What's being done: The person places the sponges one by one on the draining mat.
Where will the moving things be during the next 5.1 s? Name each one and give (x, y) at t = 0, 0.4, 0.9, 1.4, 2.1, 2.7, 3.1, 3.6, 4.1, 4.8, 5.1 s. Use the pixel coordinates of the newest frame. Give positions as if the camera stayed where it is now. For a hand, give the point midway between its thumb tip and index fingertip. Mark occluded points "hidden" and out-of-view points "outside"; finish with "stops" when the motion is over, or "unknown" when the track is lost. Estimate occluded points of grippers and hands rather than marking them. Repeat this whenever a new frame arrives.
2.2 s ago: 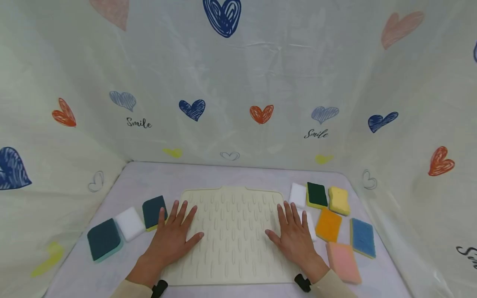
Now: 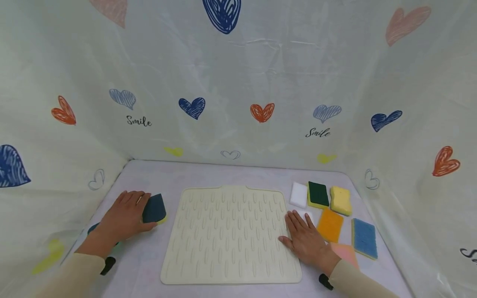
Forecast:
dark teal and yellow sponge: (154, 209) (154, 209) (154, 209) (153, 210) (153, 209) (155, 204) (168, 194) (188, 198) (194, 200) stops
left hand: (148, 213) (145, 216) (145, 216) (144, 216) (147, 214) (148, 206) (161, 195) (184, 199) (190, 200) stops

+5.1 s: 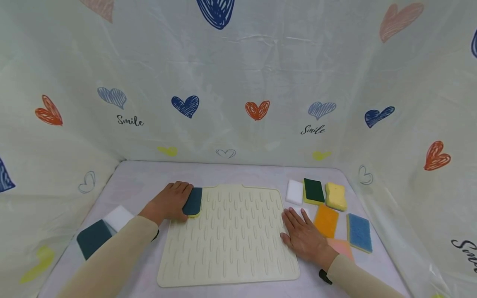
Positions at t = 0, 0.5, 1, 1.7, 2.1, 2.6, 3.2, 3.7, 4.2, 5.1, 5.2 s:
white sponge: (118, 219) (118, 219) (118, 219) (118, 219) (118, 219) (118, 219) (125, 222) (126, 219) (134, 212) (148, 192) (153, 190)
left hand: (186, 203) (186, 203) (185, 203) (158, 191) (133, 202) (121, 219) (114, 222) (117, 220) (124, 214) (137, 192) (141, 190)

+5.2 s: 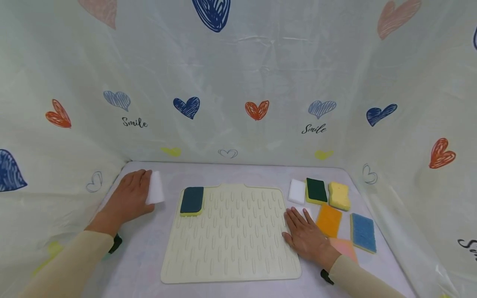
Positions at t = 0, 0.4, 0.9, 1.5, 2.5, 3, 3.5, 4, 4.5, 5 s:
white sponge: (154, 188) (175, 185) (199, 184) (216, 191) (218, 199) stops
left hand: (145, 189) (166, 186) (194, 185) (212, 192) (214, 200) stops

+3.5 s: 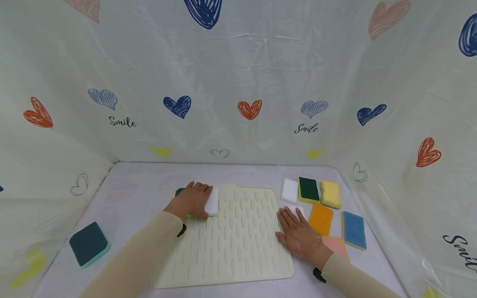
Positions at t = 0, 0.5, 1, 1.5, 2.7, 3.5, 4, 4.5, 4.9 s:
dark teal and mint sponge: (89, 244) (89, 244) (89, 244) (89, 244) (89, 244) (89, 244) (100, 230) (118, 212) (130, 204)

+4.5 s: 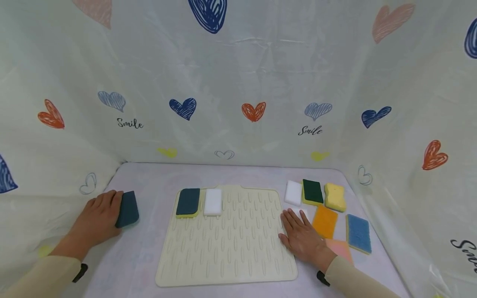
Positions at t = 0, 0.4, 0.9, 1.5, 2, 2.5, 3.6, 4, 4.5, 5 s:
dark teal and mint sponge: (125, 210) (136, 203) (149, 195) (184, 188) (213, 185) (230, 190) (236, 201) stops
left hand: (115, 214) (126, 205) (139, 197) (176, 189) (208, 187) (225, 191) (232, 202) stops

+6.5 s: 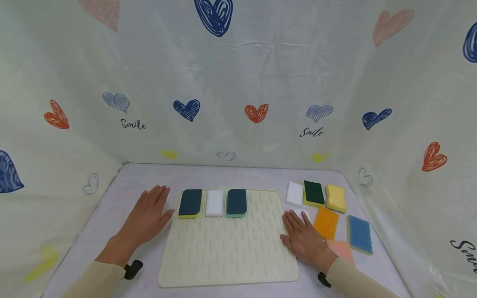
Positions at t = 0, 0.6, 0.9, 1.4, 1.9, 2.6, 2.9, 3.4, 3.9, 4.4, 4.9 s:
white sponge: (306, 218) (306, 218) (306, 218) (306, 218) (306, 218) (306, 218) (306, 218) (306, 218) (301, 222) (302, 213) (293, 207)
left hand: (166, 203) (166, 228) (169, 228) stops

